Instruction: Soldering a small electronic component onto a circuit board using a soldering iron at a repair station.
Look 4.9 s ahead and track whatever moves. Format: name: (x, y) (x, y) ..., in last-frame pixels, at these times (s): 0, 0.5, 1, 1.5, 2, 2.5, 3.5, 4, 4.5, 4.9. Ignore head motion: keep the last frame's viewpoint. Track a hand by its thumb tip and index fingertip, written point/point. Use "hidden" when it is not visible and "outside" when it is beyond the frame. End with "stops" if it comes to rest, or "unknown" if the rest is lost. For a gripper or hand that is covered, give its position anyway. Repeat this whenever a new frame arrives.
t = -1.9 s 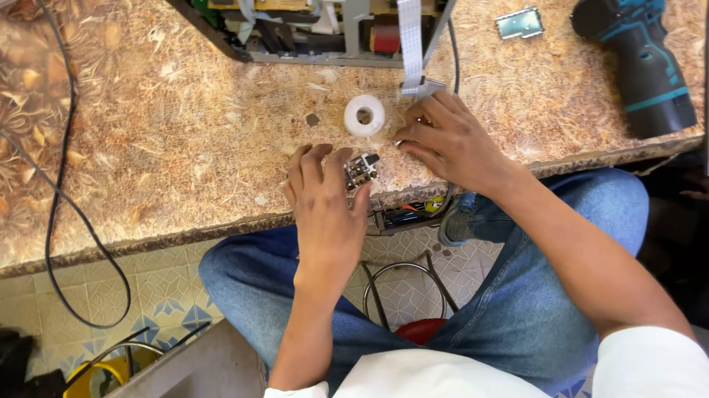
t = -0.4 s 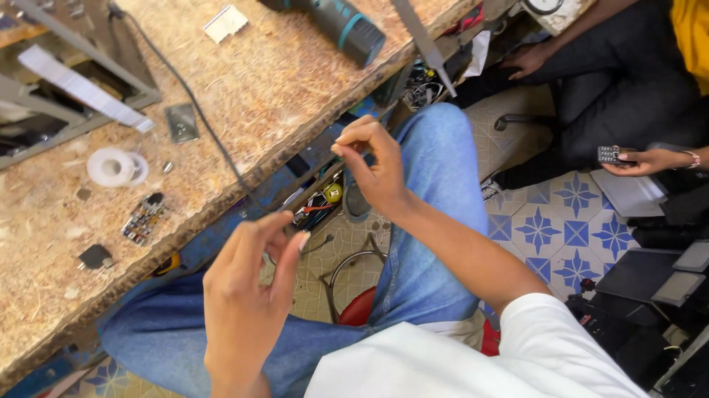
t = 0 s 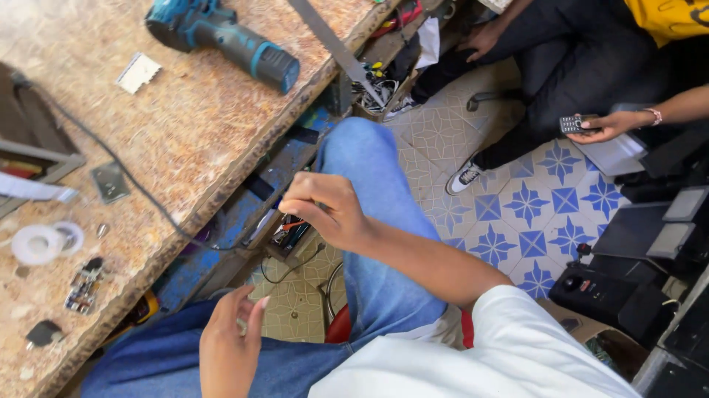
black plug adapter: (43, 333) (43, 333) (43, 333) (8, 356) (93, 298) (92, 226) (121, 214) (119, 223) (118, 227) (114, 225)
small silver connector sleeve: (102, 230) (102, 230) (102, 230) (102, 230) (102, 230) (102, 230) (117, 227) (123, 225) (109, 242) (96, 257)
left hand: (263, 304)/(253, 289) (275, 292)/(262, 281) (169, 319)/(161, 314) (45, 345)/(3, 342) (101, 311)/(124, 282) (101, 247)/(106, 227) (122, 231)/(116, 225) (122, 230)/(123, 230) (118, 233)/(120, 231) (35, 311)/(58, 327)
right hand: (288, 203)/(285, 209) (395, 192)/(383, 192) (381, 203)/(376, 210) (320, 212)/(304, 221) (123, 275)/(110, 270) (97, 224)/(101, 208) (130, 214)/(120, 201) (124, 214)/(136, 211) (134, 231)/(139, 218) (134, 230)/(132, 214)

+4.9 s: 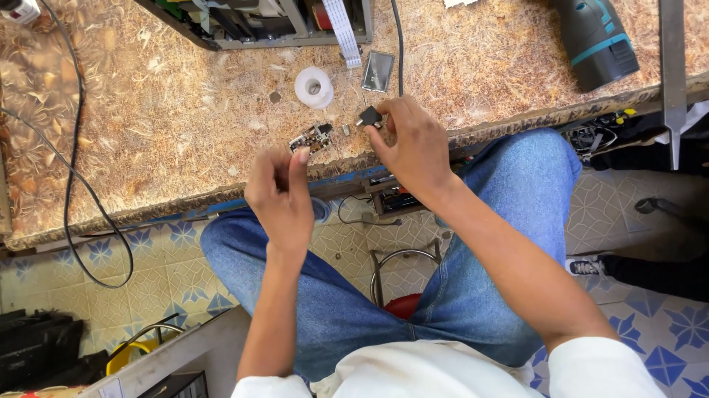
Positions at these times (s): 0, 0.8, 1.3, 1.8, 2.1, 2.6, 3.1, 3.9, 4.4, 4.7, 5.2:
black plug adapter: (369, 116) (402, 99) (402, 103) (406, 100) (400, 106) (390, 119) (398, 111) (414, 108) (393, 125) (394, 143) (389, 173)
left hand: (302, 148)/(300, 169) (357, 186)/(343, 196) (354, 130)/(341, 115) (370, 138)/(360, 125) (276, 172)/(281, 165) (328, 162)/(329, 156) (350, 133)/(345, 128) (362, 204)/(378, 212) (337, 116)/(350, 105) (347, 132)/(362, 127) (352, 142)/(355, 133)
right hand: (371, 128)/(379, 115) (403, 115)/(412, 89) (399, 120)/(407, 94) (402, 115)/(405, 91) (405, 126)/(390, 94) (390, 130)/(389, 103) (401, 122)/(399, 92) (407, 117)/(412, 89) (387, 137)/(398, 116) (389, 153)/(402, 135) (382, 180)/(397, 173)

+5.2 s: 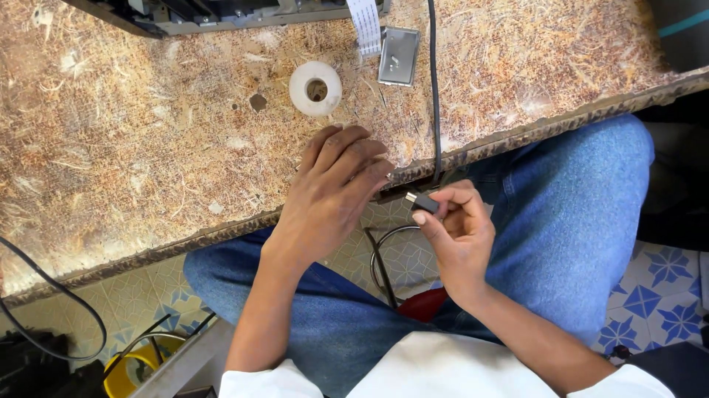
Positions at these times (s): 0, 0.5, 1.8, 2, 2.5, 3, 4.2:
small circuit board in metal frame: (320, 165) (320, 165) (320, 165) (320, 165) (320, 165) hidden (338, 161)
black plug adapter: (424, 202) (411, 203) (403, 172) (402, 171) (402, 165) (402, 168) (413, 147)
small silver connector sleeve: hidden hidden (390, 171) (390, 170) (381, 163) (386, 167) (395, 133)
left hand: (382, 177)/(385, 166) (377, 185)/(383, 177) (374, 167)/(380, 165) (376, 170)/(384, 168) (363, 161)/(361, 162) (376, 169)/(374, 165) (362, 180)/(326, 154)
right hand: (416, 213)/(434, 202) (406, 212)/(425, 205) (407, 187)/(406, 172) (404, 186)/(401, 170) (403, 177)/(400, 164) (405, 182)/(402, 171) (424, 140)/(407, 129)

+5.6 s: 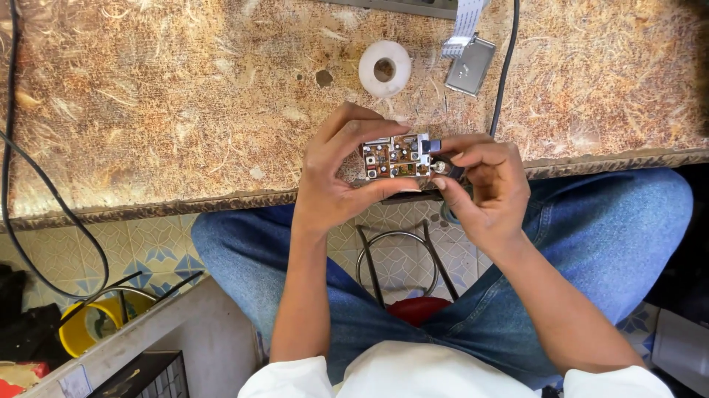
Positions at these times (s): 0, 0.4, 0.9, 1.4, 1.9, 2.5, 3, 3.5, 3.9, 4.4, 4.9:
small circuit board in metal frame: (398, 156) (397, 161) (397, 161) (399, 158) (400, 159) (399, 159) (397, 157) (415, 160) stops
black plug adapter: (448, 167) (447, 169) (450, 168) (458, 164) (460, 167) (457, 170) (460, 167) (469, 169) (468, 173) stops
left hand: (419, 191)/(403, 129) (420, 195)/(406, 135) (419, 194)/(406, 136) (422, 191)/(410, 129) (421, 192)/(408, 133) (420, 193)/(408, 134) (414, 180)/(404, 136) (419, 167)/(434, 136) (416, 162)/(432, 132) stops
right hand: (439, 177)/(464, 161) (436, 176)/(460, 163) (440, 171)/(461, 163) (445, 171)/(459, 159) (449, 175)/(448, 160) (450, 176)/(446, 160) (451, 178)/(453, 151) (463, 176)/(460, 149) (463, 173)/(450, 151) (457, 174)/(441, 155) (457, 172)/(441, 154)

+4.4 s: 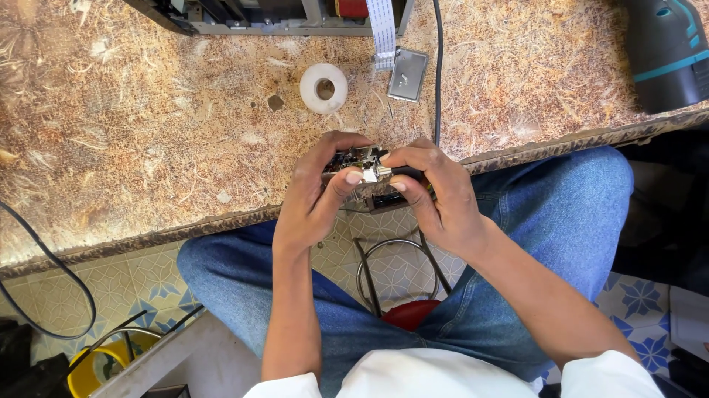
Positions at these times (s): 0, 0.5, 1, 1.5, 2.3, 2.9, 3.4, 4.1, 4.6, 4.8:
small circuit board in metal frame: (354, 165) (355, 163) (349, 165) (337, 177) (326, 193) (323, 201) (323, 206) (320, 218) (323, 213) (322, 207)
black plug adapter: (407, 172) (406, 173) (405, 170) (387, 191) (369, 206) (365, 215) (374, 210) (380, 216) (375, 214) (374, 214)
small silver connector sleeve: (383, 172) (383, 172) (385, 172) (369, 189) (354, 201) (351, 209) (361, 206) (368, 214) (363, 213) (361, 211)
left hand: (352, 168)/(371, 139) (353, 166)/(370, 137) (365, 181)/(356, 137) (290, 153)/(338, 147) (276, 155)/(311, 179) (277, 159)/(310, 184) (279, 173)/(319, 195) (282, 191)/(326, 213) (279, 184)/(318, 206) (274, 175)/(312, 196)
right hand: (398, 174)/(381, 158) (396, 171)/(380, 157) (396, 178)/(398, 150) (371, 197)/(368, 178) (358, 213)/(357, 197) (353, 223)/(350, 202) (362, 218)/(359, 196) (369, 223)/(366, 200) (363, 216)/(361, 200) (357, 221)/(355, 199)

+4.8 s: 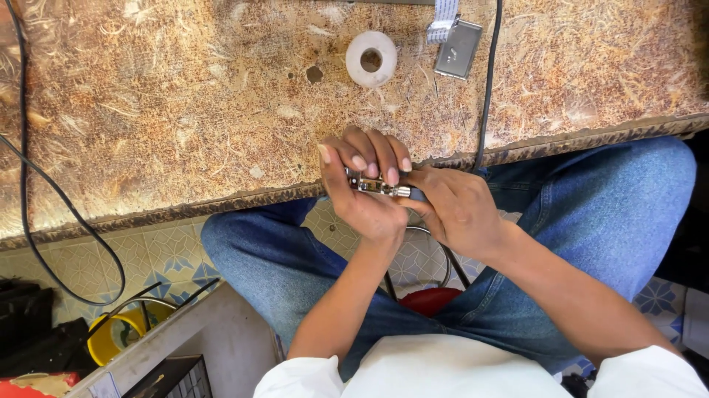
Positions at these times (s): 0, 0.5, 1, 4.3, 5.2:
small circuit board in metal frame: (371, 184) (371, 155) (375, 134) (568, 132) (353, 115)
black plug adapter: (417, 195) (423, 180) (437, 143) hidden (421, 94)
small silver connector sleeve: (403, 191) (405, 175) (418, 142) hidden (403, 100)
soldering iron: hidden hidden hidden (569, 179) (553, 189)
left hand: (322, 147)/(362, 171) (322, 126)/(363, 129) (374, 111)/(382, 107) (640, 335)/(524, 267) (389, 124)/(367, 82)
right hand: (399, 200)/(397, 178) (406, 184)/(405, 163) (424, 148)/(424, 131) (551, 207)/(547, 184) (614, 198)/(572, 200)

